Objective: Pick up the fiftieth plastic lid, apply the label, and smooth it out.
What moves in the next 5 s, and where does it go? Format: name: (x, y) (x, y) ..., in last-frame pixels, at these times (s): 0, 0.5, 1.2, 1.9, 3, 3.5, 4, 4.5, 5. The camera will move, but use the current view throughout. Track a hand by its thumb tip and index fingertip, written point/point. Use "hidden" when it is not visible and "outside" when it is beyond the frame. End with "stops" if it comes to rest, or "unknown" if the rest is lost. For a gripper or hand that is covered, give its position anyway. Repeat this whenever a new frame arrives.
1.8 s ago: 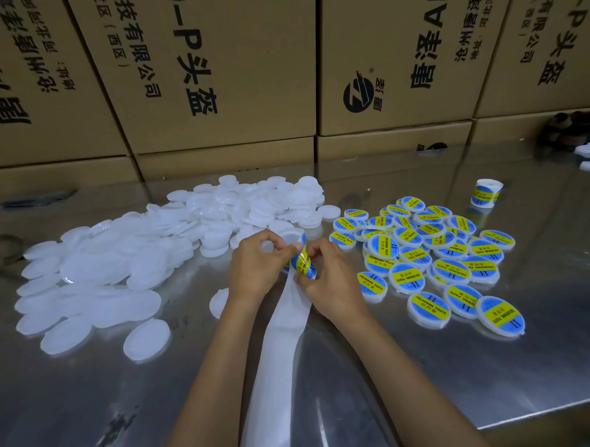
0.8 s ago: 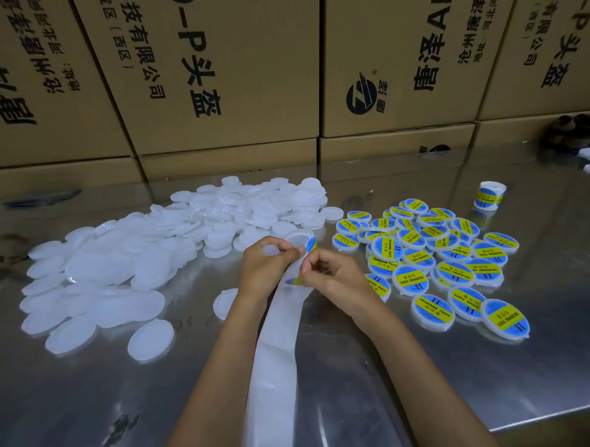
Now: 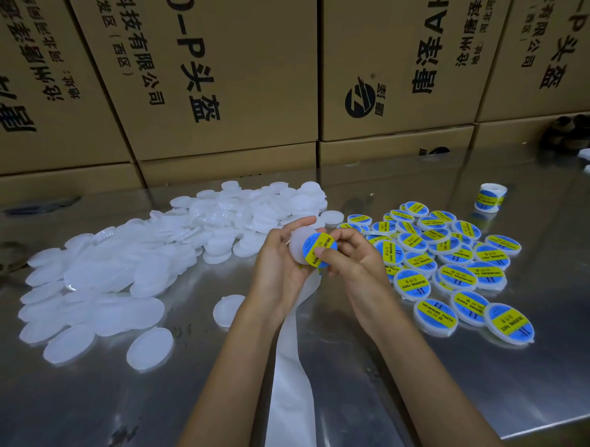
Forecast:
white plastic lid: (304, 245) (318, 249) (321, 249) (317, 244) (316, 246) (320, 252) (321, 258) (325, 253) (312, 247)
left hand: (296, 229)/(315, 223) (300, 240)/(324, 228) (304, 240)/(327, 228) (308, 232)/(331, 218) (306, 231)/(295, 244) (326, 254)/(321, 231) (311, 235)/(320, 239) (325, 264)/(325, 235) (300, 232)/(305, 229)
right hand: (315, 249)/(326, 239) (316, 248)/(328, 238) (315, 249)/(329, 239) (311, 241)/(330, 270) (309, 245)/(336, 270) (339, 235)/(330, 254) (320, 241)/(343, 276) (344, 234)/(337, 271) (311, 246)/(324, 276)

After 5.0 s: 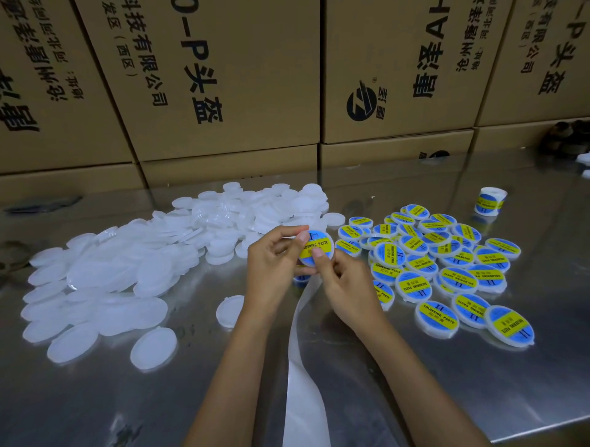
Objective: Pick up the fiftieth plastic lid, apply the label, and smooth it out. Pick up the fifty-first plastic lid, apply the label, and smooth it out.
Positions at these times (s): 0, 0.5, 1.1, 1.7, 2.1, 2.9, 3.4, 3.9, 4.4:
white plastic lid: (315, 249) (392, 232) (415, 242) stops
white plastic lid: (231, 312) (231, 312) (231, 312) (239, 301) (272, 248) (290, 249) (277, 252) stops
label roll with trailing backing strip: (302, 275) (302, 275) (302, 275) (302, 271) (305, 263) (305, 253) stops
round blue and yellow label: hidden hidden hidden hidden hidden (319, 275) (305, 277) (303, 280) (300, 285)
left hand: (304, 234)/(309, 231) (281, 247)/(294, 232) (281, 255)/(296, 243) (245, 301)/(246, 287) (263, 231)/(286, 233) (324, 259)/(303, 236) (302, 260)/(288, 242) (308, 260)/(293, 240) (302, 258)/(287, 240)
right hand: (315, 248)/(327, 277) (381, 245)/(374, 249) (327, 263)/(313, 252) (309, 271)/(314, 242) (300, 270)/(313, 261) (304, 280)/(319, 271) (301, 278)/(314, 265) (299, 284)/(313, 277) (305, 281)/(308, 277)

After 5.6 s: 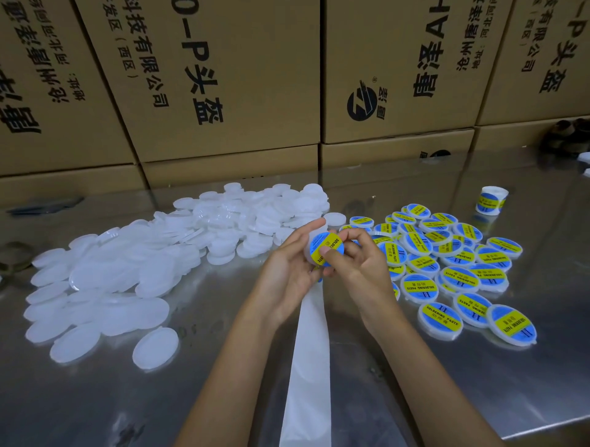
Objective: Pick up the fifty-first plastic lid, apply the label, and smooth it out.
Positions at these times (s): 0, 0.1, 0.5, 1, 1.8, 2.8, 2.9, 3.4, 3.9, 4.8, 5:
left hand: (307, 235)/(326, 222) (309, 236)/(328, 223) (314, 238)/(335, 225) (315, 240)/(332, 226) (333, 260)/(326, 225) (332, 256)/(323, 227) (335, 262)/(328, 227) (312, 236)/(311, 231) (319, 245)/(307, 241) (319, 253)/(317, 236) (331, 262)/(319, 232)
right hand: (322, 248)/(336, 242) (322, 249)/(337, 242) (322, 249)/(338, 242) (318, 247)/(339, 240) (346, 238)/(342, 260) (351, 235)/(348, 262) (348, 236)/(345, 261) (325, 244)/(336, 271) (334, 243)/(336, 270) (336, 240)/(334, 277) (337, 241)/(327, 278)

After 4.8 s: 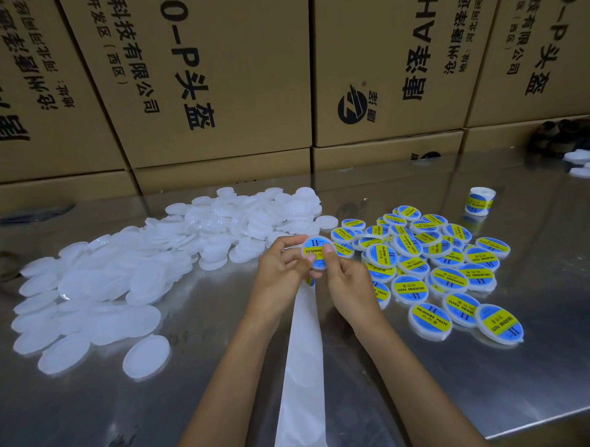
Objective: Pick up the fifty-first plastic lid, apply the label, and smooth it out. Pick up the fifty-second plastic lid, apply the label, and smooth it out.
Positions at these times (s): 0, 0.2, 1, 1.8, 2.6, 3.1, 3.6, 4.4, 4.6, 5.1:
white plastic lid: (317, 253) (318, 249) (378, 241) (430, 293) stops
white plastic lid: hidden hidden hidden hidden (231, 228) (238, 255) (220, 256) (261, 244) (276, 256) (272, 252)
white plastic lid: hidden hidden hidden hidden hidden (237, 258) (220, 272) (204, 285) stops
left hand: (310, 256)/(307, 240) (321, 266)/(309, 236) (267, 261)/(279, 246) (228, 244)/(225, 226) (216, 222)/(217, 222) (236, 248)/(244, 246) (238, 233)/(231, 237) (259, 248)/(266, 224) (277, 254)/(286, 237) (296, 264)/(278, 237)
right hand: (326, 244)/(325, 281) (327, 245)/(318, 281) (361, 250)/(352, 254) (307, 269)/(310, 255) (307, 267)/(312, 261) (311, 266)/(313, 263) (313, 268)/(314, 264) (299, 272)/(307, 260) (301, 276)/(309, 264) (293, 287)/(300, 269)

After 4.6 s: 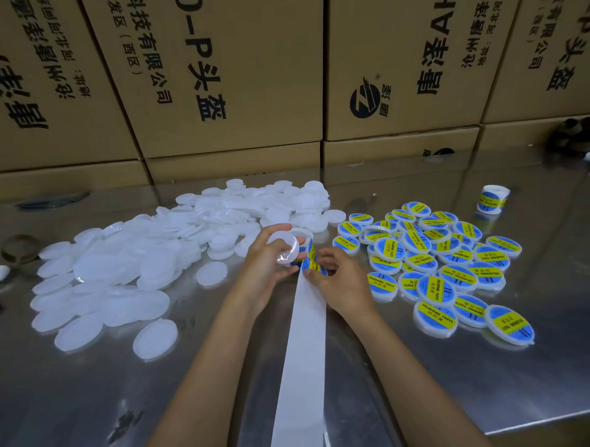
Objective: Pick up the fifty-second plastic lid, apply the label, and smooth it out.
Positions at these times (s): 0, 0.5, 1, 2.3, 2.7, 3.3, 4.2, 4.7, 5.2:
white plastic lid: (283, 247) (279, 243) (277, 243) (297, 236) (323, 245) (325, 246) (299, 230) (301, 235) (300, 236)
label roll with trailing backing strip: (301, 247) (299, 245) (298, 245) hidden hidden hidden hidden (295, 234) (295, 234)
round blue and yellow label: hidden (308, 273) (305, 277) (327, 247) (327, 246) (327, 246) hidden hidden hidden
left hand: (284, 245)/(293, 229) (302, 256)/(285, 229) (300, 254)/(282, 230) (284, 227)/(297, 213) (312, 234)/(326, 220) (312, 232)/(327, 219) (287, 224)/(299, 206) (302, 241)/(294, 219) (291, 225)/(288, 229)
right hand: (307, 268)/(315, 257) (298, 279)/(306, 261) (298, 272)/(313, 270) (319, 250)/(333, 239) (315, 247)/(332, 235) (313, 244)/(331, 235) (297, 224)/(309, 259) (315, 220)/(320, 251) (307, 228)/(319, 251)

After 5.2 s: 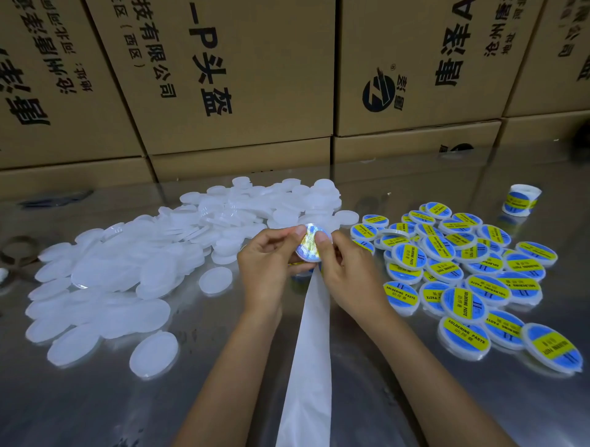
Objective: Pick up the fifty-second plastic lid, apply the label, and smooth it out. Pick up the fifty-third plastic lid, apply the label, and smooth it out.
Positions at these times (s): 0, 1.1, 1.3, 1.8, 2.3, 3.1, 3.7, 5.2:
white plastic lid: (312, 242) (321, 246) (322, 247) (311, 256) (347, 228) (380, 241) stops
white plastic lid: hidden hidden hidden hidden hidden (262, 250) (264, 233) (296, 246)
left hand: (301, 231)/(299, 234) (311, 237)/(307, 233) (326, 252)/(319, 228) (302, 230)/(306, 247) (310, 244)/(308, 224) (270, 255)/(259, 248) (256, 228)/(261, 229) (286, 240)/(291, 237)
right hand: (319, 234)/(332, 259) (331, 232)/(341, 266) (340, 230)/(347, 266) (314, 239)/(324, 272) (357, 225)/(348, 257) (347, 242)/(336, 247) (335, 244)/(332, 244) (307, 272)/(315, 262)

